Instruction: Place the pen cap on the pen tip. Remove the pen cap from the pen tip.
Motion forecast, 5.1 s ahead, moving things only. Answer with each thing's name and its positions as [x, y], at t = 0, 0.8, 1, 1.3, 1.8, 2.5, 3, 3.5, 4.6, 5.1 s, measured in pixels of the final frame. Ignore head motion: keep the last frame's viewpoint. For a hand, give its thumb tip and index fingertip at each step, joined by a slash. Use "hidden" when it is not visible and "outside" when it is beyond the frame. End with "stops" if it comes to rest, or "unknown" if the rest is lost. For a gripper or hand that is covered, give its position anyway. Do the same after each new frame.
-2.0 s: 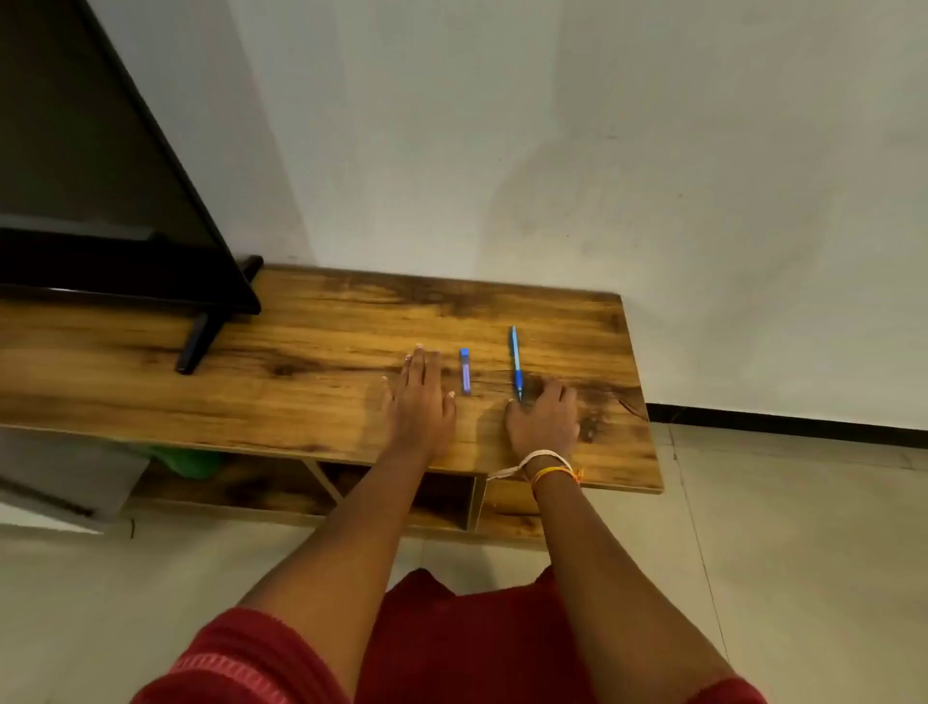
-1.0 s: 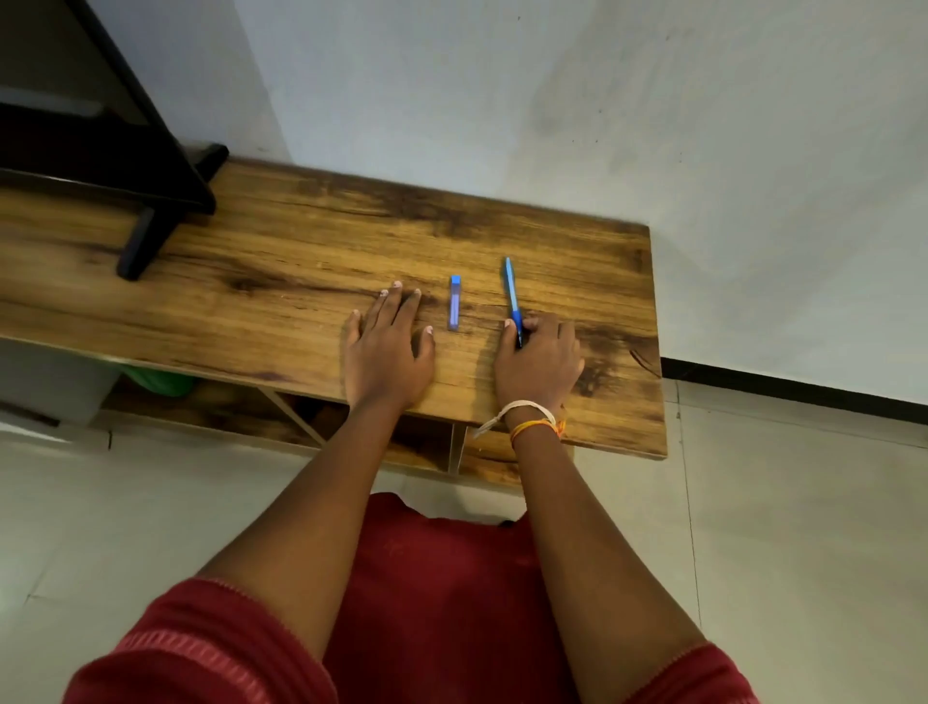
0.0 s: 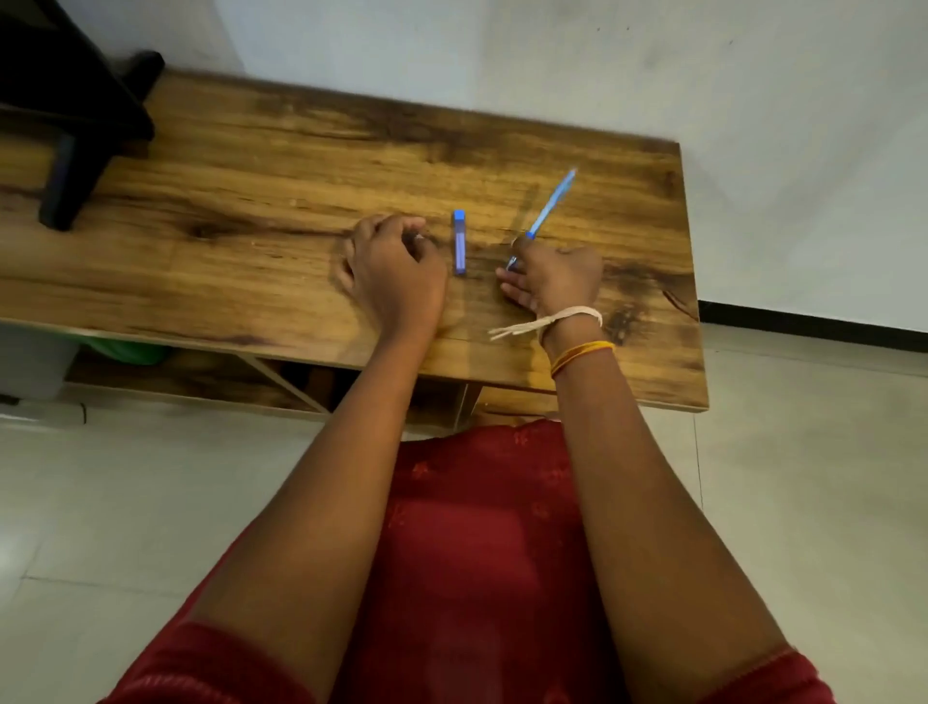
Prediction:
blue mechanical pencil: [541, 219] [457, 198] [428, 204] [426, 208] [429, 211] [434, 217] [433, 221] [443, 220] [532, 209] [539, 201]
translucent pencil end cap: [571, 174] [514, 206] [491, 210] [516, 217] [553, 227] [597, 239] stops
tiny white pencil eraser: hidden hidden hidden [496, 219] [497, 223] [508, 231] [515, 236] hidden hidden [601, 258]
left hand: [415, 236]/[422, 224] [419, 191]/[427, 199] [450, 202]/[452, 204] [443, 206]/[447, 203] [450, 211]/[451, 205] [454, 219]/[456, 214] [453, 222]/[457, 214] [463, 222]/[464, 219] [415, 231]/[424, 216] [408, 232]/[418, 222]
right hand: [511, 242]/[520, 255] [517, 207]/[513, 198] [492, 214]/[489, 209] [506, 210]/[504, 210] [596, 229]/[598, 226] [498, 229]/[498, 220] [527, 233]/[519, 231] [595, 254]/[593, 243] [536, 237]/[548, 230] [456, 243]/[460, 213]

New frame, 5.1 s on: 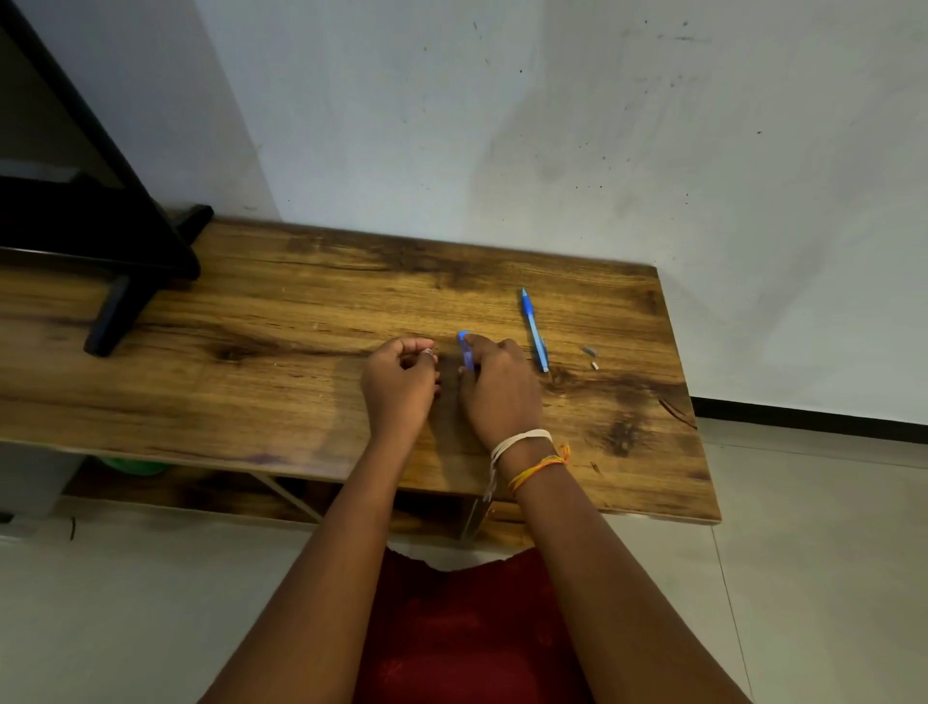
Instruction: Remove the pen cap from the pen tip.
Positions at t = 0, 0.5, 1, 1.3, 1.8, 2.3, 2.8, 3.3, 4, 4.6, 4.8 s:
purple translucent lead case: [467, 356] [473, 358] [461, 342] [458, 355] [456, 346] [467, 347] [488, 347] [489, 350] [456, 348] [427, 345] [437, 349]
small blue lead case cap: [463, 335] [467, 337] [458, 319] [456, 324] [490, 345] [508, 346] [643, 363] [633, 362] [617, 360] stops
left hand: [424, 352]/[433, 343] [425, 355]/[436, 346] [462, 348]/[461, 343] [457, 346]/[461, 345] [468, 345]/[466, 344] [472, 342]/[472, 344] [499, 342]/[499, 345] [497, 345]/[495, 350] [462, 341]/[456, 340] [432, 337]/[416, 333] [427, 340]/[424, 341]
right hand: [468, 361]/[470, 333] [470, 369]/[481, 373] [460, 364]/[464, 363] [487, 348]/[481, 336] [495, 341]/[491, 340] [514, 341]/[505, 345] [649, 356]/[649, 358] [627, 342]/[619, 349] [491, 376]/[472, 357] [505, 361]/[501, 352] [517, 356]/[514, 347]

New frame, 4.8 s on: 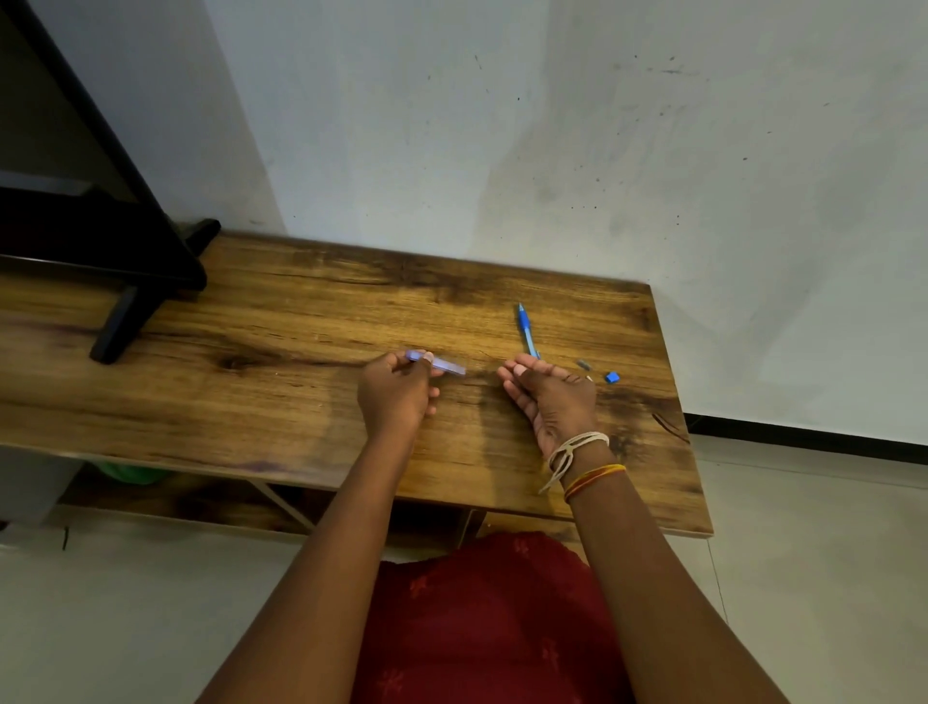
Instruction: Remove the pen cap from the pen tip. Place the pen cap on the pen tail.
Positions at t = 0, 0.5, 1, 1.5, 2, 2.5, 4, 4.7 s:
blue mechanical pencil: [528, 335] [528, 335] [512, 325] [510, 344] [532, 328] [522, 326] [519, 331] [508, 328]
purple translucent lead case: [435, 361] [451, 371] stops
left hand: [426, 353]/[423, 353] [442, 349]/[425, 342] [457, 352]/[457, 353] [451, 349]/[447, 351] [443, 329]/[445, 333] [472, 326]/[472, 326] [471, 329]/[469, 328] [462, 328]/[460, 325]
right hand: [513, 370]/[511, 361] [504, 359]/[506, 352] [521, 339]/[525, 342] [514, 368]/[522, 363] [515, 332]/[512, 332] [515, 330]/[513, 326] [510, 331]/[501, 332] [498, 329]/[490, 328]

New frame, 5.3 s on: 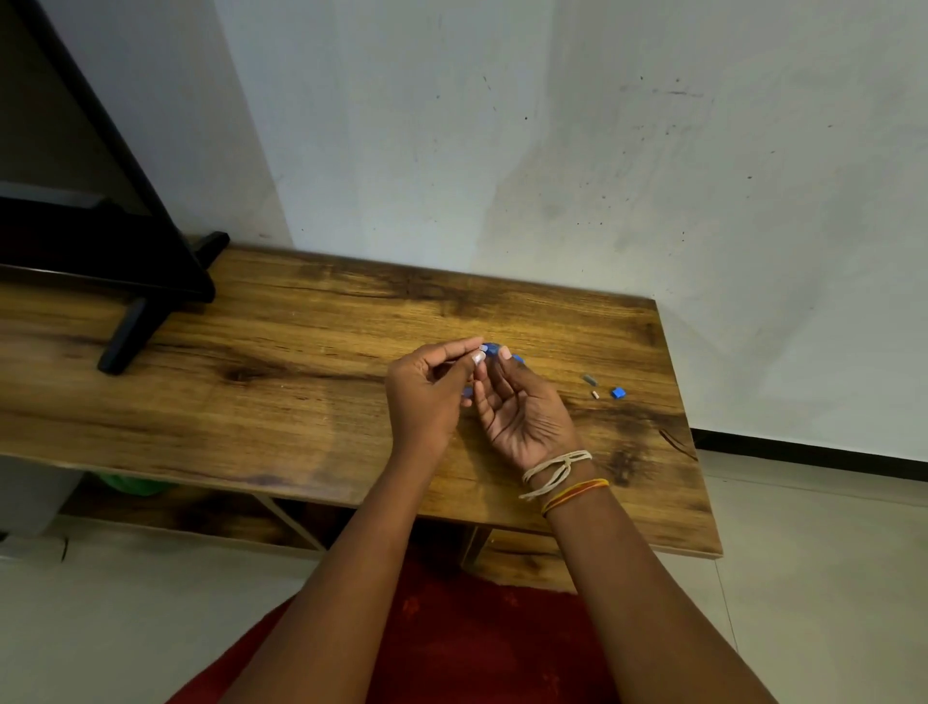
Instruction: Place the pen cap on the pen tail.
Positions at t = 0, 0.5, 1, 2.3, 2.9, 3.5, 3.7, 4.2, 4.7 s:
blue mechanical pencil: [500, 353] [505, 358] [475, 362] [465, 362] [470, 363] [470, 363] [471, 363] [465, 359] [464, 366]
tiny white pencil eraser: [594, 395] [594, 395] [594, 395] [522, 359] [533, 361] [530, 360] [529, 360] [529, 371] [525, 375]
left hand: [472, 354]/[476, 334] [468, 357]/[472, 337] [472, 358]/[476, 358] [468, 355]/[473, 361] [475, 356]/[482, 359] [477, 356]/[482, 360] [476, 356]/[481, 360] [472, 352]/[455, 350] [469, 357]/[454, 356]
right hand: [494, 352]/[484, 354] [505, 360]/[480, 350] [498, 365]/[477, 371] [526, 364]/[522, 351] [535, 360]/[536, 349] [531, 360]/[531, 351] [531, 362]/[530, 352] [529, 372]/[527, 362] [526, 374]/[520, 363]

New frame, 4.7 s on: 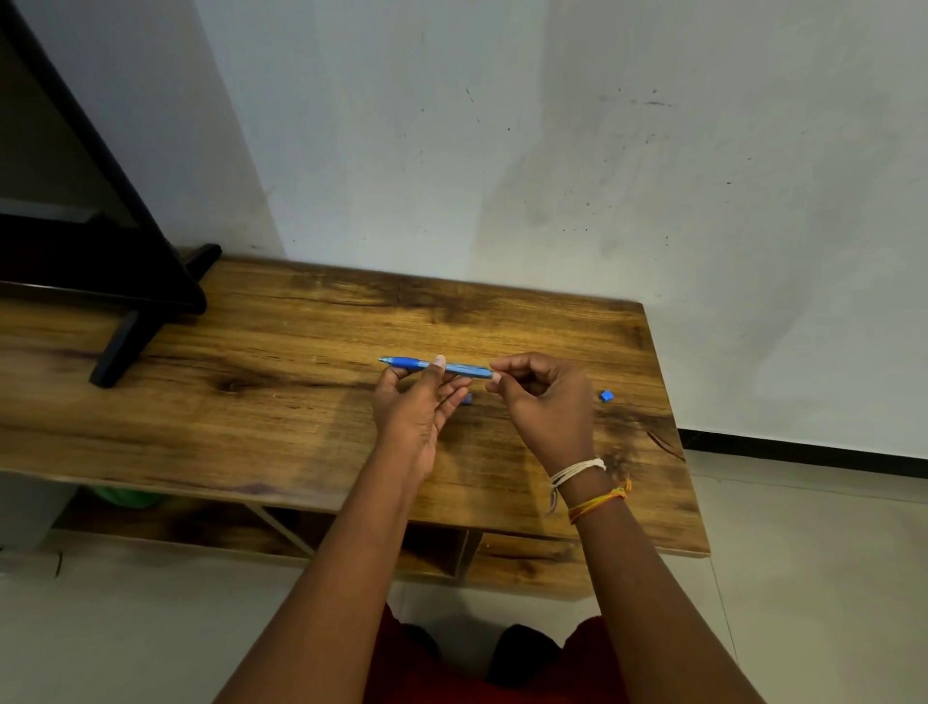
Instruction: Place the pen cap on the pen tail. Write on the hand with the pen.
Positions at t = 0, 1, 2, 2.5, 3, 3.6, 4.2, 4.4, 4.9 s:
blue mechanical pencil: [438, 367] [437, 366] [427, 367] [427, 370] [451, 371] [478, 368] [545, 349] [562, 359] [585, 367]
translucent pencil end cap: [566, 381] [566, 381] [488, 369] [488, 370] [506, 368] [517, 357] [556, 308] [575, 301] hidden
left hand: [442, 358]/[429, 358] [440, 359]/[442, 363] [427, 361]/[426, 364] [428, 365]/[426, 365] [456, 366]/[457, 368] [474, 366]/[483, 374] [464, 357]/[479, 379] [463, 360]/[476, 380] [461, 367]/[473, 383]
right hand: [498, 374]/[492, 363] [586, 386]/[599, 381] [488, 374]/[487, 360] [489, 372]/[489, 363] [509, 371]/[506, 362] [489, 370]/[489, 354] [546, 328]/[542, 313] [567, 326]/[544, 317] [614, 304]/[583, 361]

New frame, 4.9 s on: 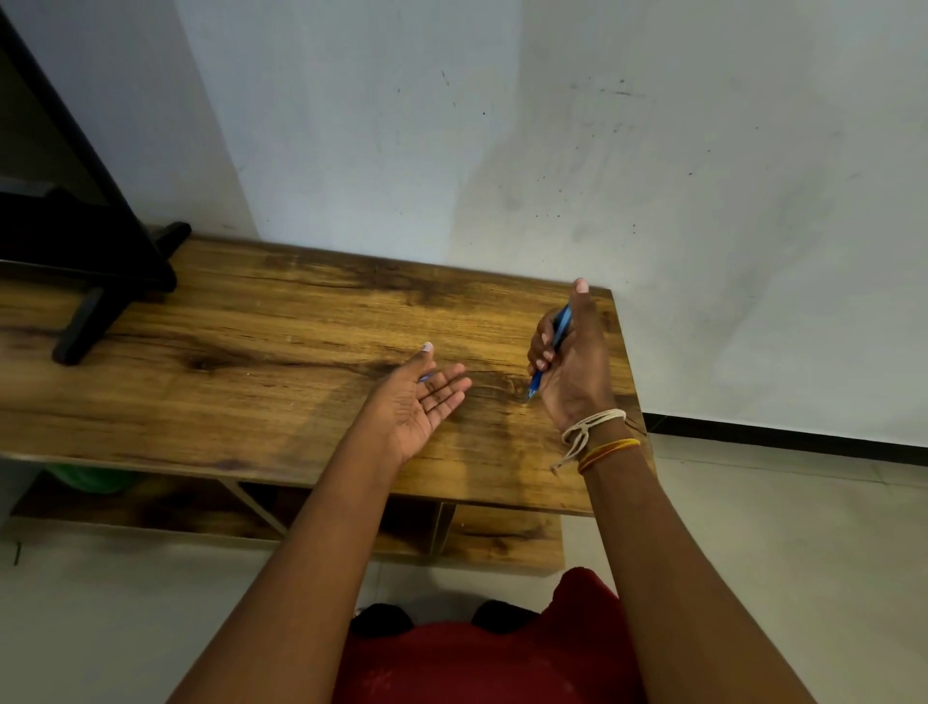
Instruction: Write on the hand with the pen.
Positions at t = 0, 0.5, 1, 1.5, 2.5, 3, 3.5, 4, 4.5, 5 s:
left hand: [436, 347]/[447, 363] [430, 351]/[441, 364] [431, 352]/[440, 363] [437, 355]/[446, 367] [477, 367]/[500, 397] [468, 361]/[504, 395] [459, 360]/[494, 393] stops
right hand: [581, 286]/[550, 340] [590, 286]/[561, 341] [587, 285]/[554, 339] [587, 291]/[559, 341] [602, 292]/[568, 340] [595, 294]/[560, 340] [587, 291]/[551, 338] [574, 294]/[545, 343] [576, 294]/[549, 343] [587, 293]/[558, 340]

